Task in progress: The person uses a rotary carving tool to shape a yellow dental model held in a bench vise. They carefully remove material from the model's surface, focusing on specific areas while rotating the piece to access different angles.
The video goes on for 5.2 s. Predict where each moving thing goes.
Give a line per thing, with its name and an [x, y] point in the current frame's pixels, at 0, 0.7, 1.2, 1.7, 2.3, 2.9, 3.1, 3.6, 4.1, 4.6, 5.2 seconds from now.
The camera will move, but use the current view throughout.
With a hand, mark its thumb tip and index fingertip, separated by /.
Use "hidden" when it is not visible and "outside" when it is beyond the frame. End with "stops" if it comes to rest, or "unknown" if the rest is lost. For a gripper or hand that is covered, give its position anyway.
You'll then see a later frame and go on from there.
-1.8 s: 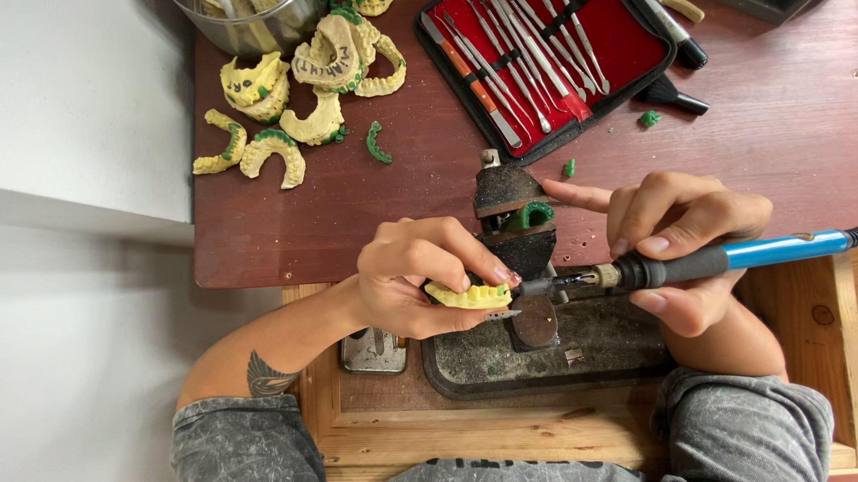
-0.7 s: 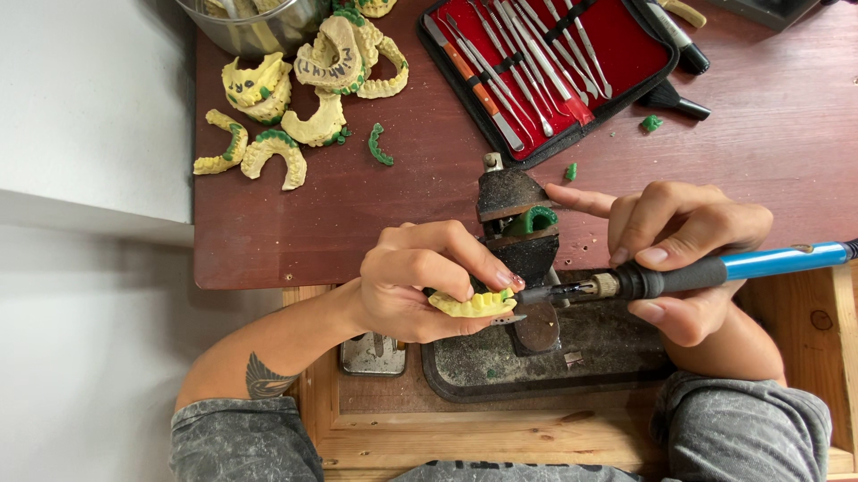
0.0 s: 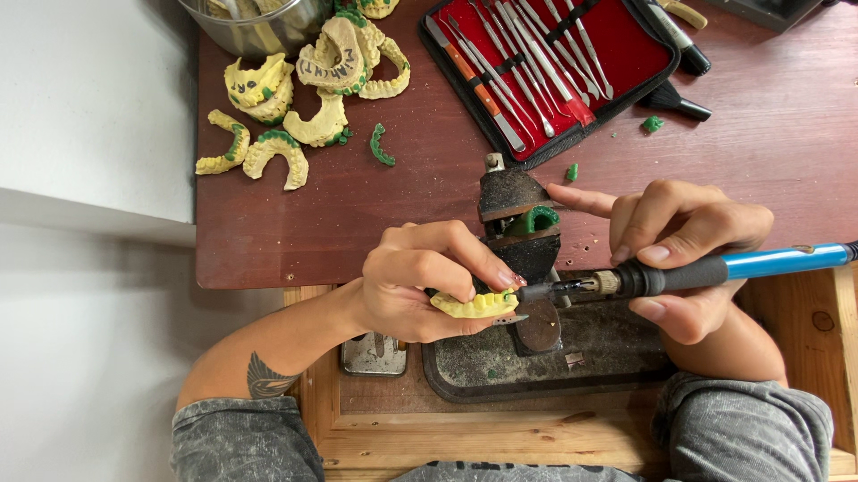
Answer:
yellow dental model: [475, 304] [475, 306] [474, 307] [476, 307] [475, 307] [477, 299] [482, 282] [493, 276] stops
blue-handled electric carving pen: [692, 276] [692, 278] [692, 275] [694, 276] [696, 277] [745, 194] [744, 186] [732, 184] stops
left hand: [496, 324]/[471, 301] [488, 325]/[471, 301] [491, 326]/[473, 301] [489, 325]/[473, 301] [492, 325]/[472, 303] [485, 328]/[473, 281] [490, 311]/[475, 261] [496, 305]/[493, 259] stops
right hand: [644, 296]/[656, 269] [647, 299]/[659, 272] [646, 296]/[658, 269] [647, 302]/[661, 271] [648, 302]/[662, 271] [715, 211]/[727, 177] [707, 202]/[719, 179] [685, 199]/[704, 177] stops

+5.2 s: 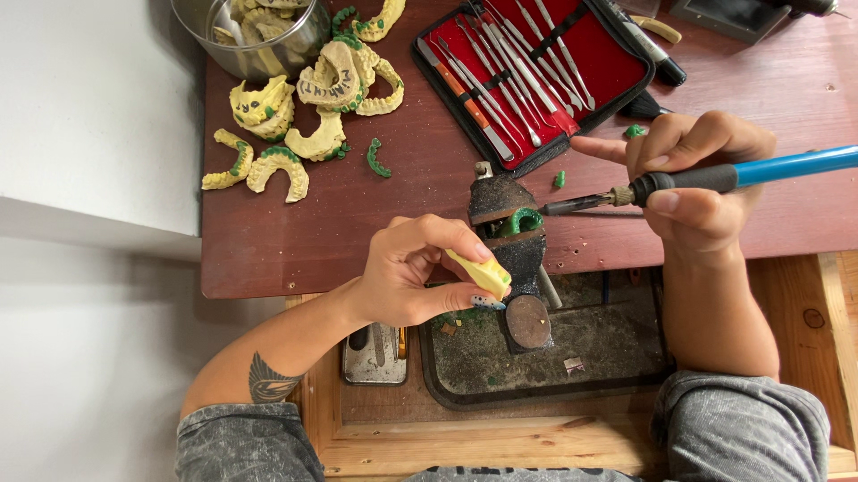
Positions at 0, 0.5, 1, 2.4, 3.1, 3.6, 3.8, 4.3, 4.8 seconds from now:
blue-handled electric carving pen: [702, 181] [703, 182] [712, 186] [666, 249] stops
left hand: [487, 299]/[481, 254] [488, 304]/[480, 258] [483, 298]/[473, 252] [469, 289]/[467, 244] stops
right hand: [655, 194]/[673, 178] [658, 194]/[674, 178] [674, 198]/[686, 180] [615, 270]/[634, 240] stops

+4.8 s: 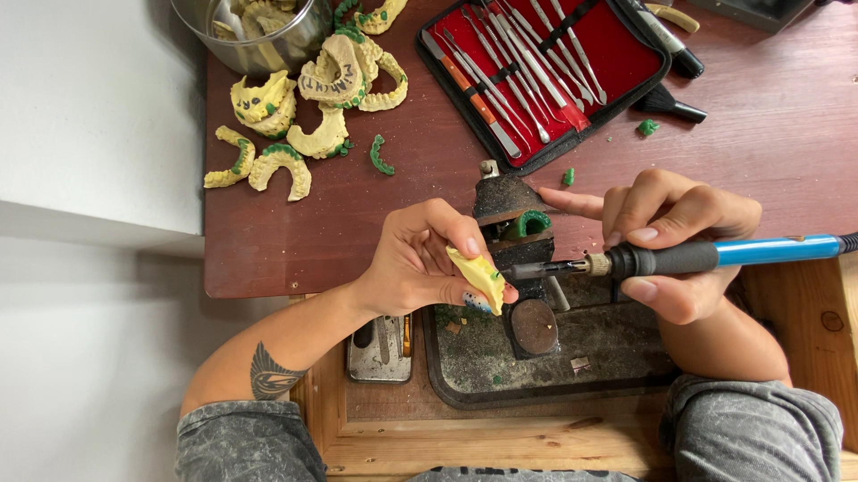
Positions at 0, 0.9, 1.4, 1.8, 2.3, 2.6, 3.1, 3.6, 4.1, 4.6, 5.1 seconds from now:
yellow dental model: [480, 276] [480, 278] [480, 278] [480, 278] [483, 292] [485, 295] [485, 262] [479, 286] [494, 286] [499, 289] [492, 293]
blue-handled electric carving pen: [684, 258] [680, 260] [682, 259] [683, 260] [710, 246] [743, 197] [722, 185] [721, 185] [723, 185] [724, 186] [733, 201]
left hand: [472, 300]/[469, 256] [472, 301]/[472, 258] [472, 303]/[470, 259] [474, 304]/[468, 258] [472, 315]/[477, 274] [472, 320]/[478, 276] [482, 304]/[467, 244] [480, 302]/[474, 258] [508, 313]/[487, 258] [526, 323]/[487, 267] [524, 333]/[484, 272]
right hand: [630, 279]/[645, 248] [630, 283]/[643, 251] [631, 281]/[644, 250] [630, 281]/[643, 250] [673, 270]/[677, 232] [706, 210]/[713, 188] [671, 198]/[689, 179] [671, 198]/[687, 180] [669, 198]/[687, 181] [672, 198]/[691, 181] [691, 217]/[701, 194]

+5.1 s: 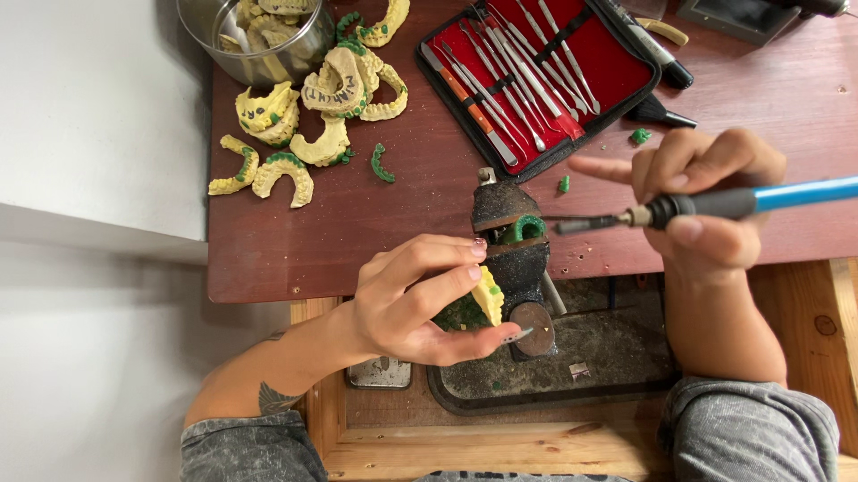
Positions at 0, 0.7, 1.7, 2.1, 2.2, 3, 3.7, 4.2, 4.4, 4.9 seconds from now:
blue-handled electric carving pen: [717, 205] [675, 263] [673, 265] [674, 264] [674, 264] [672, 265] [675, 266] [706, 240] [733, 198] [714, 189]
left hand: [519, 334]/[480, 274] [502, 326]/[474, 266] [503, 327]/[475, 266] [504, 327]/[476, 267] [503, 327]/[475, 266] [505, 328]/[476, 266] [505, 328]/[478, 268] [511, 326]/[479, 268] [515, 316]/[481, 274] [512, 300]/[491, 269]
right hand: [679, 221]/[687, 198] [630, 288]/[644, 257] [625, 289]/[642, 260] [627, 286]/[641, 257] [628, 286]/[640, 257] [623, 289]/[639, 259] [629, 290]/[641, 259] [667, 265]/[682, 231] [699, 214]/[710, 187] [668, 200]/[684, 182]

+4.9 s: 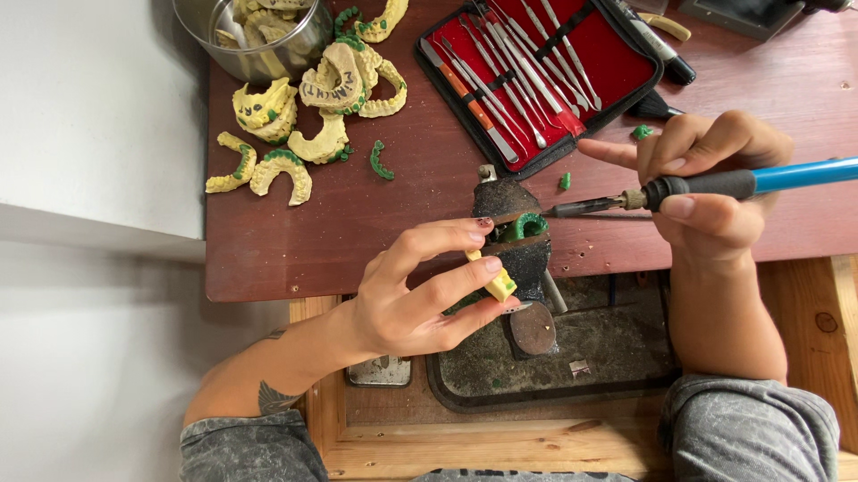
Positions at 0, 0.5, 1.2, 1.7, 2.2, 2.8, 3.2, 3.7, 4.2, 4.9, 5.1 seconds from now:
blue-handled electric carving pen: [717, 186] [713, 185] [713, 183] [724, 186] [681, 260] [678, 260] [679, 261] [680, 260] [681, 260] [728, 215] [721, 189]
left hand: [513, 299]/[492, 268] [524, 317]/[496, 268] [524, 326]/[493, 270] [515, 326]/[490, 269] [509, 320]/[485, 260] [508, 319]/[485, 260] [507, 319]/[486, 261] [508, 319]/[485, 260] [508, 319]/[485, 260] [512, 324]/[488, 267] [517, 326]/[490, 271]
right hand: [671, 198]/[687, 180] [662, 198]/[683, 181] [665, 193]/[682, 181] [685, 198]/[694, 178] [635, 285]/[648, 253] [632, 283]/[647, 254] [634, 283]/[646, 254] [636, 285]/[646, 252] [636, 284]/[649, 253] [690, 235]/[703, 209] [676, 202]/[690, 183]

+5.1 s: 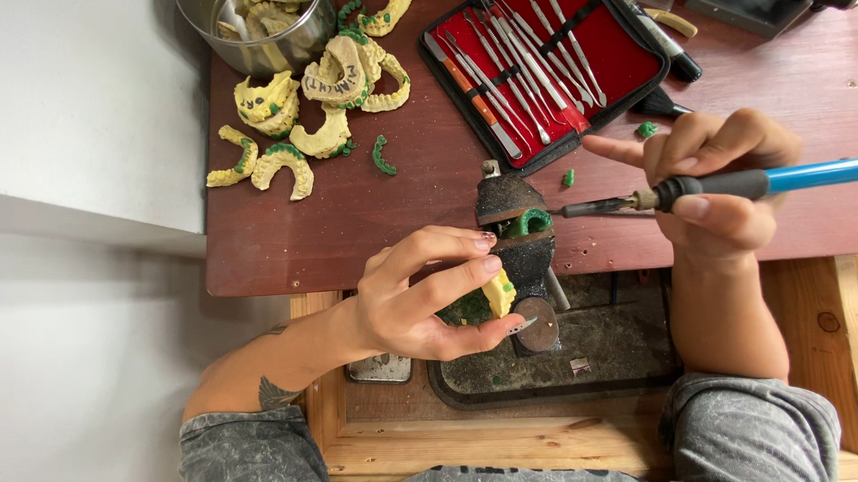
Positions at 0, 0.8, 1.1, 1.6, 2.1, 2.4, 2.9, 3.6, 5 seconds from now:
blue-handled electric carving pen: [729, 186] [723, 181] [727, 182] [691, 248] stops
right hand: [683, 200]/[698, 180] [677, 191]/[691, 176] [682, 192]/[693, 176] [651, 274]/[656, 241] stops

